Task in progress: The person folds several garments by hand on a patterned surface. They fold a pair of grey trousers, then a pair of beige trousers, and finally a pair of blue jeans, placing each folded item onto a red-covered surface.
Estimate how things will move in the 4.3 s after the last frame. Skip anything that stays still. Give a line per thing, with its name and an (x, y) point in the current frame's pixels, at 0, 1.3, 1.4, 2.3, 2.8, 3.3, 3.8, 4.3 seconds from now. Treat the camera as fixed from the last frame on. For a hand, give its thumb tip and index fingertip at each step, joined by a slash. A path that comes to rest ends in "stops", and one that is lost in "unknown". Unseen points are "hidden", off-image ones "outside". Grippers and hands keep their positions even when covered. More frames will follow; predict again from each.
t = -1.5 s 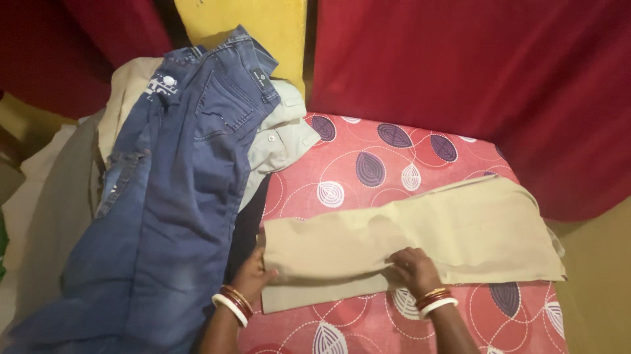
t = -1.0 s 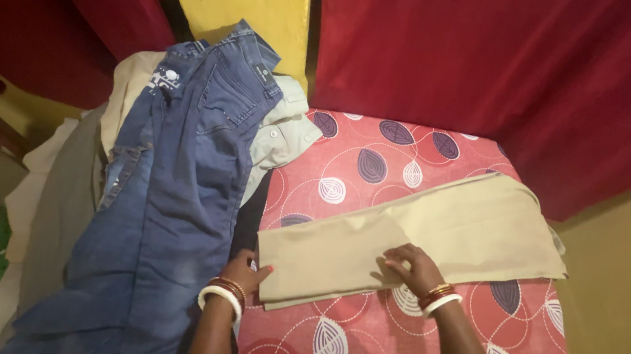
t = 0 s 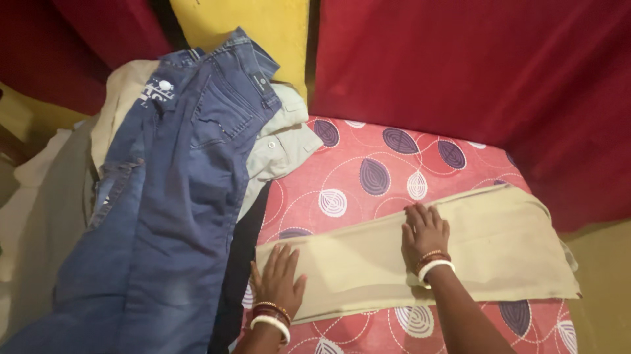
beige trousers: (414, 251) (412, 265) (419, 266) (458, 258) (452, 263) (448, 260) (446, 263) (401, 265)
left hand: (304, 277)/(296, 248) (254, 238)/(251, 223) (278, 235)/(277, 213) (368, 289)/(355, 251) (358, 273)/(353, 239) (357, 270)/(350, 236) (334, 262)/(314, 224) (277, 252)/(265, 219)
right hand: (405, 226)/(410, 206) (288, 302)/(278, 282) (316, 278)/(311, 262) (416, 259)/(422, 234) (356, 262)/(365, 234) (380, 242)/(400, 216) (381, 242)/(400, 217) (320, 248)/(342, 222)

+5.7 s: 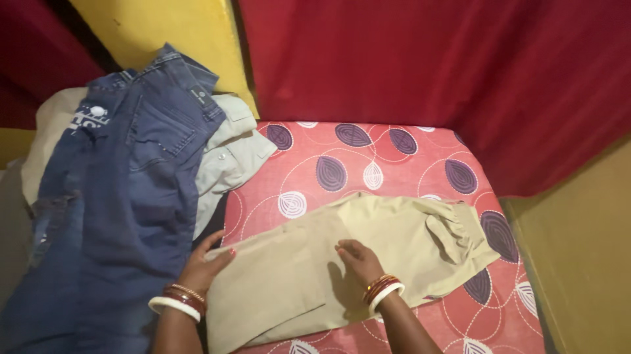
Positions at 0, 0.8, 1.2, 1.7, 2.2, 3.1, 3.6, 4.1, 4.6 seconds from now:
beige trousers: (350, 265) (358, 253) (365, 262) (372, 254) (416, 242) (416, 249) (444, 192) (418, 237) (409, 244)
left hand: (231, 247)/(226, 232) (236, 266)/(204, 245) (255, 292)/(242, 279) (280, 258)/(277, 229) (374, 230)/(371, 216) (419, 275)/(404, 241) (408, 218)/(405, 207) (377, 245)/(367, 226) (400, 262)/(390, 234)
right hand: (335, 252)/(333, 243) (331, 253)/(341, 241) (314, 262)/(327, 228) (316, 252)/(313, 239) (387, 243)/(378, 219) (462, 244)/(464, 237) (485, 244)/(493, 224) (418, 258)/(421, 241) (414, 253)/(425, 230)

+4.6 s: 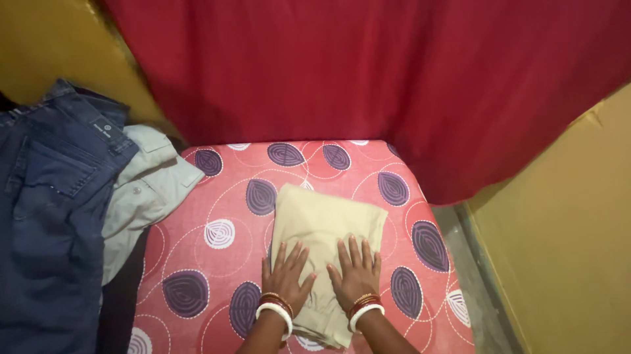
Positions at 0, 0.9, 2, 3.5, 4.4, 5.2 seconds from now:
beige trousers: (323, 256) (321, 265) (295, 255) (505, 263) outside (558, 69)
left hand: (313, 276)/(305, 247) (299, 279)/(267, 244) (271, 262)/(236, 243) (474, 268)/(460, 226) (607, 199)/(591, 156) (511, 84)/(495, 44)
right hand: (330, 265)/(342, 239) (353, 270)/(370, 241) (329, 259)/(355, 234) (556, 283)/(573, 238) outside (626, 75)/outside

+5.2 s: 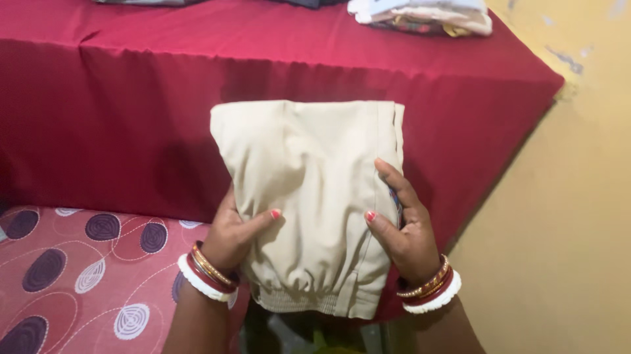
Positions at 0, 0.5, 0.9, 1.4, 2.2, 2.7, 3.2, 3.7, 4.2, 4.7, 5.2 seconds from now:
beige trousers: (314, 202) (292, 106) (281, 27) outside outside outside outside outside outside outside outside
left hand: (273, 212)/(266, 168) (250, 114)/(239, 68) (235, 11)/outside outside outside outside outside outside outside outside (175, 50)/outside
right hand: (370, 216)/(378, 167) (348, 111)/(356, 57) (336, 14)/outside outside outside outside outside outside outside outside (197, 34)/outside

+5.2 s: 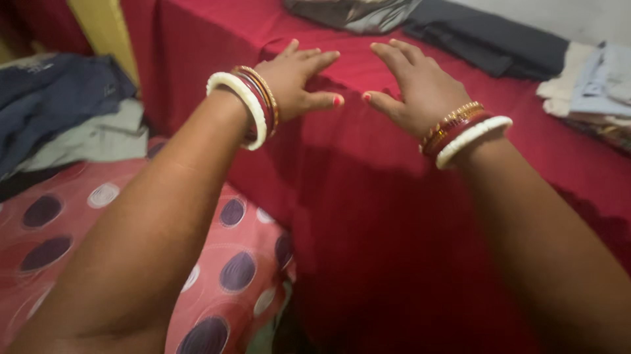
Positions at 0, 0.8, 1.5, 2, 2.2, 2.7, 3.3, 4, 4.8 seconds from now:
plain dark blue jeans: (59, 103) (59, 103) (59, 103) (59, 103) (59, 103) (59, 103) (59, 103) (85, 181) (92, 296)
faded blue jeans with white print: (28, 71) (28, 71) (28, 71) (28, 71) (28, 71) (28, 71) (28, 71) outside outside
left hand: (340, 108)/(335, 53) (93, 337)/(86, 259) outside outside outside outside (51, 176)/(48, 147) (36, 168)/(42, 159) (29, 250)/(43, 245)
right hand: (366, 100)/(377, 46) (121, 314)/(137, 250) outside/(5, 288) outside outside outside (58, 167)/(72, 152) (121, 176)/(132, 170) (151, 348)/(171, 332)

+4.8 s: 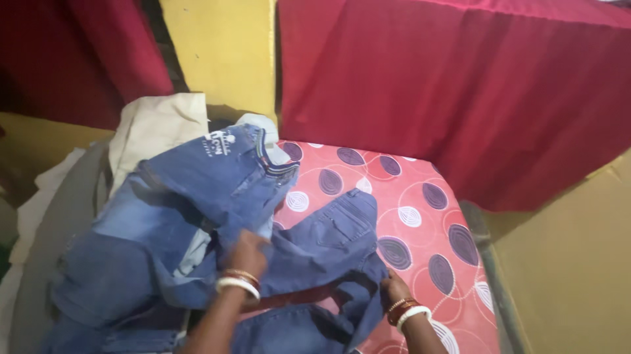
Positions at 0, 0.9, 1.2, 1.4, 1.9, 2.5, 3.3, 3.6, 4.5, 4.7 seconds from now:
plain dark blue jeans: (320, 265) (323, 219) (323, 219) (323, 219) (323, 219) (361, 254) (369, 284) (374, 281) (380, 260) (397, 239)
faded blue jeans with white print: (182, 216) (211, 206) (208, 208) (184, 165) (164, 160) stops
left hand: (257, 250)/(266, 240) (197, 198)/(174, 167) (197, 185)/(190, 173) (155, 141)/(148, 131) (209, 179)/(203, 150) (334, 249)/(321, 234) (316, 301)/(298, 290) (328, 266)/(309, 252) (328, 229)/(319, 230) (334, 195)/(324, 196)
right hand: (383, 280)/(380, 266) (244, 207)/(264, 191) (244, 200)/(245, 197) (219, 158)/(222, 153) (307, 209)/(312, 198) (380, 263)/(394, 251) (382, 306)/(374, 273) (386, 289)/(378, 270) (402, 230)/(405, 231) (428, 205)/(428, 201)

